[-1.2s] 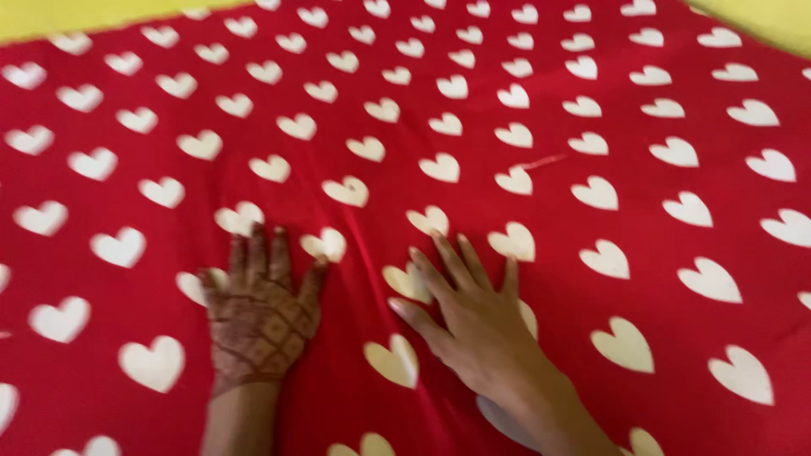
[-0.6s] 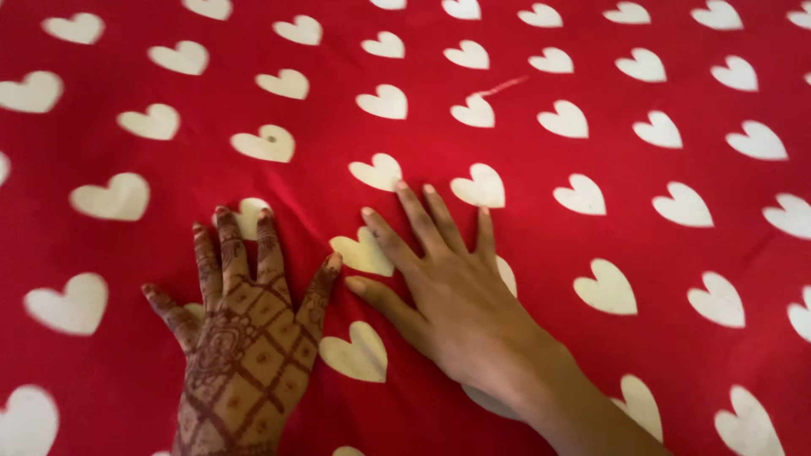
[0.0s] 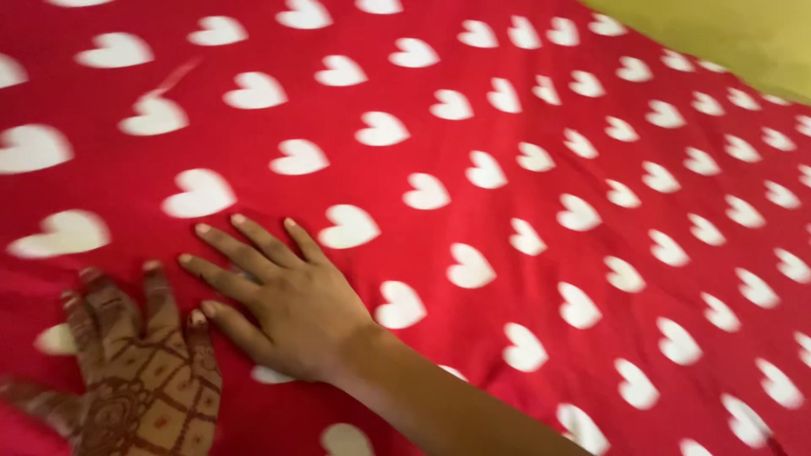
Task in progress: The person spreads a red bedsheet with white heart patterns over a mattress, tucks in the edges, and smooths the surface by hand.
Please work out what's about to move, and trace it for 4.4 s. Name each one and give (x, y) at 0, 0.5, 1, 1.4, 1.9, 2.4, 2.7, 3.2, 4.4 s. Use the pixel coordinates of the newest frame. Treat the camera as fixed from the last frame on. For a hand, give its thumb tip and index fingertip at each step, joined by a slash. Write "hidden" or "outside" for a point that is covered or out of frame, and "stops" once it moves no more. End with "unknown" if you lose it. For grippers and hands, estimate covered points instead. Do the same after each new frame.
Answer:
red bedsheet with white hearts: (405, 215) (576, 244) (796, 357) outside outside outside outside outside outside
left hand: (214, 318)/(120, 259) (482, 356)/(454, 271) (497, 335)/(495, 260) (585, 381)/(537, 322) outside/(664, 395) outside outside outside outside
right hand: (208, 310)/(193, 250) (558, 340)/(553, 283) outside/(805, 435) outside outside outside outside outside outside

